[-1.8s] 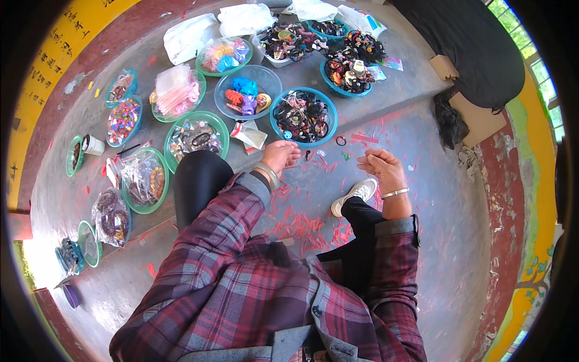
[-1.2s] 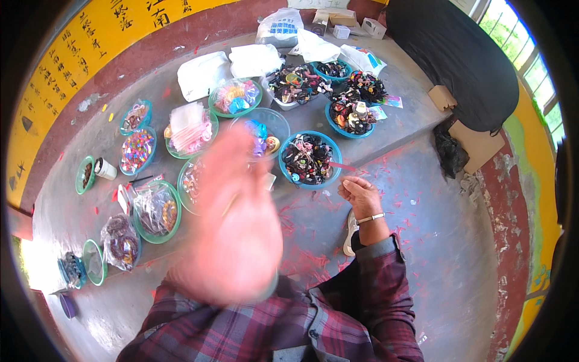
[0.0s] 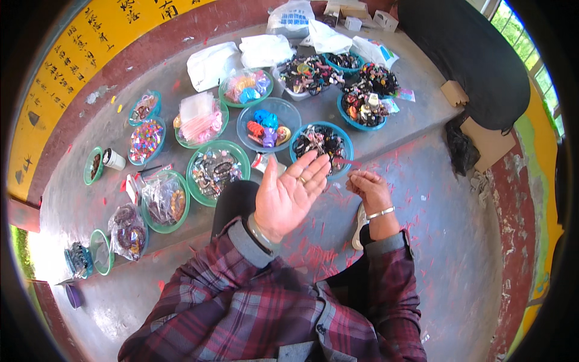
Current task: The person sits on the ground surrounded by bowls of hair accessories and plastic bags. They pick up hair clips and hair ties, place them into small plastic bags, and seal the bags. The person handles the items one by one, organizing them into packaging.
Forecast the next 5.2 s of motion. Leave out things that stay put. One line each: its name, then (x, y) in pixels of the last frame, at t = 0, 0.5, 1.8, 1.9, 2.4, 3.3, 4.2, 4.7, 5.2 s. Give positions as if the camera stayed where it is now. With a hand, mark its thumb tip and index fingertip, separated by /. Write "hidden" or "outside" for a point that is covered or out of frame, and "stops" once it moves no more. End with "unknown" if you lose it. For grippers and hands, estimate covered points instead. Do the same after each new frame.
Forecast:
small clear plastic bag: (342, 172) (337, 176) (326, 180) (326, 180) (334, 176) (321, 173) (330, 177) (328, 183) (328, 177)
red adhesive backing strip: (346, 161) (341, 163) (325, 166) (325, 166) (331, 161) hidden (330, 161) stops
left hand: (275, 157)/(314, 159) (322, 177)/(324, 174) (320, 179)/(322, 183) (320, 180)/(322, 182) (326, 189)/(328, 188) (324, 181)/(331, 186) (327, 185)/(330, 187) (327, 186)/(328, 188) (322, 181)/(323, 182)
right hand: (355, 177)/(351, 175) (349, 177)/(346, 174) (334, 191)/(333, 191) (334, 191)/(334, 192) (337, 187)/(339, 186) (330, 192)/(336, 191) (338, 187)/(338, 187) stops

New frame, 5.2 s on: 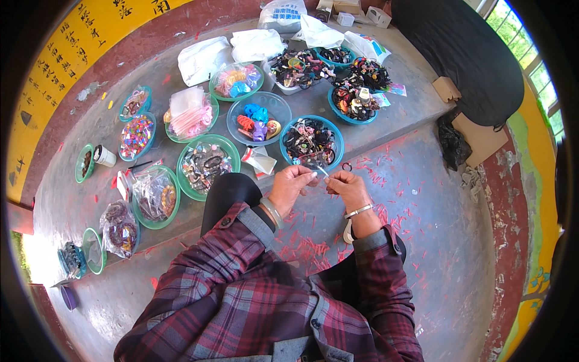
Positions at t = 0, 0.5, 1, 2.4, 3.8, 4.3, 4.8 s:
small clear plastic bag: (319, 170) (326, 169) (325, 173) (323, 145) (301, 126) stops
black hair tie: hidden hidden hidden hidden (339, 141) (333, 147) (324, 154)
red adhesive backing strip: (323, 150) (324, 147) hidden hidden (299, 106) stops
left hand: (313, 174)/(314, 175) (312, 174)/(323, 170) (316, 178)/(315, 178) (316, 140)/(319, 139) (292, 126)/(294, 125) stops
right hand: (327, 179)/(328, 181) (334, 180)/(328, 183) (335, 176)/(326, 181) (333, 151)/(333, 146) (347, 140)/(346, 141) (339, 143)/(339, 145) (323, 147)/(322, 148)

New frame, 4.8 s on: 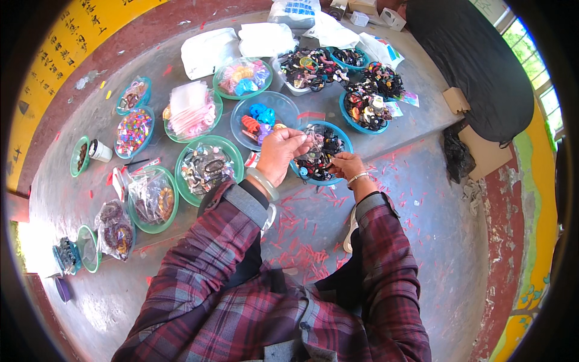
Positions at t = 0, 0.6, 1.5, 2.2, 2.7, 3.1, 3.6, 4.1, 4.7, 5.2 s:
small clear plastic bag: (312, 138) (323, 149) (332, 162) (334, 166) (334, 162) (334, 162) (333, 164) (332, 162) (336, 162) (337, 159)
black hair tie: (333, 165) (350, 135) (344, 156) (338, 167) (335, 158) (335, 162) (331, 169) (329, 168) (331, 170) (334, 171)
red adhesive backing strip: (311, 115) hidden hidden hidden hidden hidden hidden hidden (348, 145) (340, 138)
left hand: (303, 137)/(305, 135) (315, 149)/(317, 150) (327, 159)/(330, 158) (333, 165)/(337, 163) (326, 153)/(332, 153) (329, 156)/(334, 155) (333, 159)/(338, 158) (329, 154)/(335, 154) (329, 152)/(335, 153) (328, 150)/(335, 152)
right hand: (332, 158)/(332, 158) (367, 141)/(367, 133) (356, 157)/(357, 149) (349, 162)/(348, 158) (355, 160)/(354, 150) (353, 158)/(354, 149) (346, 162)/(346, 157) (352, 153)/(349, 147) (345, 163)/(345, 162) (349, 162)/(350, 162)

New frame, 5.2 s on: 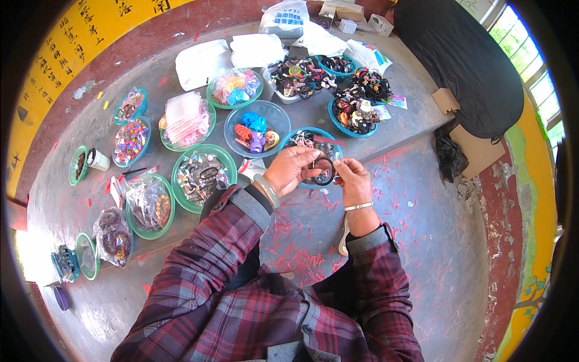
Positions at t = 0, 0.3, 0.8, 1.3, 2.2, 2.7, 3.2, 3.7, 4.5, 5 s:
small clear plastic bag: (324, 160) (322, 158) (320, 157) (319, 161) (327, 174) (324, 175) (323, 172) (326, 176) stops
red adhesive backing strip: (327, 140) (324, 136) (323, 135) (321, 141) (335, 158) (331, 158) (331, 159) (334, 165) (337, 166) (332, 167)
left hand: (314, 151)/(322, 154) (309, 148)/(318, 151) (310, 148)/(318, 148) (310, 145)/(318, 146) (323, 159)/(332, 160) (323, 159)/(331, 159) (320, 160)/(328, 159) (322, 164)/(331, 164) stops
right hand: (336, 162)/(337, 162) (332, 165)/(334, 164) (336, 165)/(336, 165) (336, 165)/(334, 167) (337, 165)/(335, 159) (346, 162)/(343, 160) (344, 162)/(341, 162) (349, 166)/(348, 166) (353, 164)/(351, 161) (336, 173)/(336, 167)

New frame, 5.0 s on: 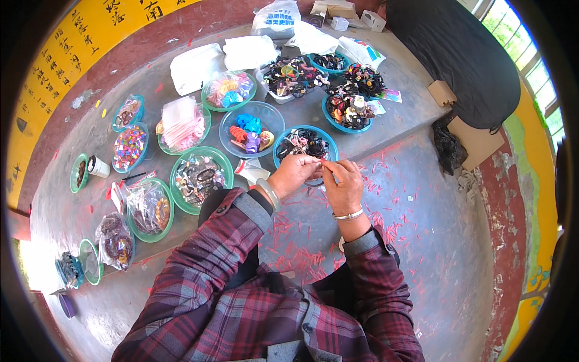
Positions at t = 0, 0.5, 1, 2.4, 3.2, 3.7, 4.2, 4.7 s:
small clear plastic bag: (318, 175) (317, 175) (318, 176) (319, 179) (315, 173) (306, 164) stops
red adhesive backing strip: (324, 163) (322, 164) (323, 164) hidden (343, 161) (352, 172) hidden hidden
left hand: (317, 163)/(325, 164) (319, 165)/(326, 166) (319, 166)/(324, 167) (323, 176)/(328, 171) (314, 159)/(322, 161) (298, 146)/(306, 148) stops
right hand: (328, 168)/(327, 162) (331, 168)/(330, 163) (327, 170)/(328, 164) (327, 172)/(329, 171) (354, 158)/(353, 157) (358, 168)/(357, 167) (343, 183)/(342, 178) (342, 191)/(339, 178)

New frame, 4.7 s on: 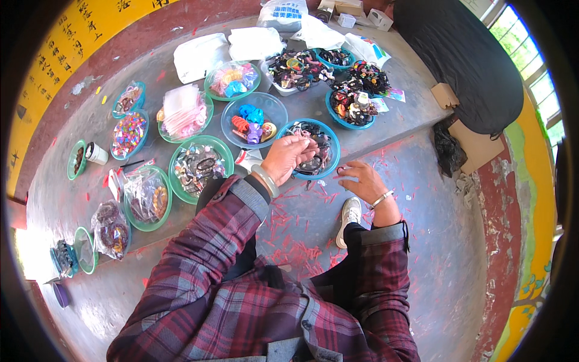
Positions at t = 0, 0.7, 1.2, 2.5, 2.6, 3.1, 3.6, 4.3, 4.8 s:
small clear plastic bag: (309, 158) (309, 158) (311, 159) (317, 161) (317, 161) (325, 165) (328, 173) stops
black hair tie: (309, 163) (309, 163) (311, 165) (317, 167) (317, 166) (324, 170) (327, 178) stops
left hand: (305, 140)/(313, 142) (307, 141)/(313, 144) (307, 142)/(314, 145) (310, 144)/(318, 148) (310, 143)/(317, 147) (315, 146)/(323, 149) (326, 159)/(329, 158) (319, 154)/(330, 158) (324, 153)/(330, 160)
right hand: (343, 185)/(341, 172) (383, 164)/(385, 149) (401, 170)/(404, 155) (392, 154)/(379, 147) (392, 154)/(377, 146) (339, 162)/(338, 156) (342, 160)/(342, 161) (342, 164)/(338, 160) (341, 167)/(335, 162)

